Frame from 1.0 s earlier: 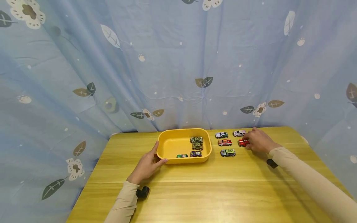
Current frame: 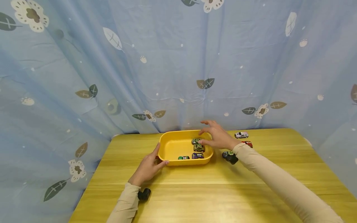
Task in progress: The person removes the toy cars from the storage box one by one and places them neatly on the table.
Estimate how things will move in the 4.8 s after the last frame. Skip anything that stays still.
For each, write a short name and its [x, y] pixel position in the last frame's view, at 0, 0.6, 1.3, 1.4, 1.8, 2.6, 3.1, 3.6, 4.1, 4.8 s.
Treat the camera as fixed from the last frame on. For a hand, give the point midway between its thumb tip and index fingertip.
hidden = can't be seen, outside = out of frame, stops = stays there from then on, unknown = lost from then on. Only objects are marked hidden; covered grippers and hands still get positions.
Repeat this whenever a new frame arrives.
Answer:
green and white toy car: [184, 158] [184, 158] [183, 158] [183, 159] [181, 158] [190, 141] [212, 134] [235, 143] [250, 151] [249, 154]
right hand: [197, 139] [184, 157] [184, 158] [183, 158] [182, 159] [190, 141] [212, 134] [235, 142] [250, 150] [250, 154]

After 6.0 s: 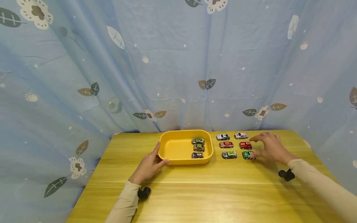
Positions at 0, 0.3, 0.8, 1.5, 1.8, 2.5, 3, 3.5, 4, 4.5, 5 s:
dark green camouflage toy car: [198, 141] [198, 141] [198, 141] [197, 140] [197, 140] [197, 140] [197, 134] [208, 125] [228, 123] [251, 127] [259, 133]
right hand: [247, 149] [230, 137] [198, 138] [198, 139] [197, 140] [198, 140] [198, 133] [210, 124] [231, 122] [254, 126] [263, 132]

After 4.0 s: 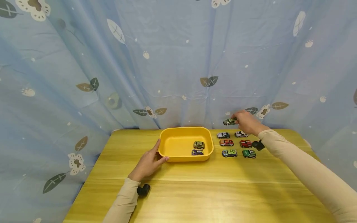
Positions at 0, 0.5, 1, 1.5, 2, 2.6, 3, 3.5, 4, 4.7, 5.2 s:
dark green camouflage toy car: [230, 122] [253, 126] [260, 132] stops
right hand: [233, 121] [256, 125] [264, 131] [264, 132] [263, 134] [261, 133] [257, 127] [218, 130] [198, 140] [199, 146] [200, 137]

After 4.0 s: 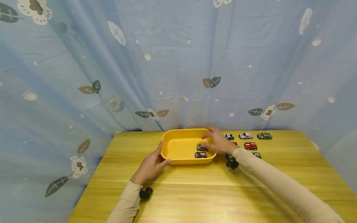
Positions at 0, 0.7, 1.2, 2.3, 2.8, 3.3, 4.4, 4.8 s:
olive camouflage toy car: [202, 147] [202, 147] [203, 140] [233, 126] [250, 132] [264, 135] [270, 144] [269, 144]
right hand: [201, 142] [202, 148] [203, 139] [234, 126] [250, 132] [264, 136] [271, 143] [270, 144]

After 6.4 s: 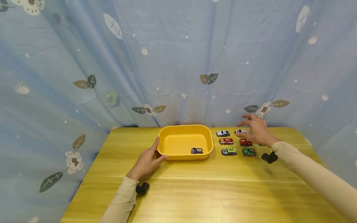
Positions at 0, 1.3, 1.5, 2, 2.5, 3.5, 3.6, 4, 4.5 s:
blue and purple toy car: [197, 151] [197, 151] [197, 150] [198, 145] [200, 140] [221, 129] [223, 129] [232, 130] [244, 132]
right hand: [236, 131] [197, 151] [197, 151] [198, 144] [199, 140] [221, 129] [223, 129] [233, 130] [244, 132]

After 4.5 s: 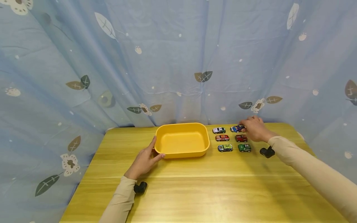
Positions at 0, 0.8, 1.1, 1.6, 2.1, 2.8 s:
blue and purple toy car: [239, 128] [260, 138] [262, 143] [263, 146] stops
right hand: [239, 128] [261, 139] [262, 143] [263, 145] stops

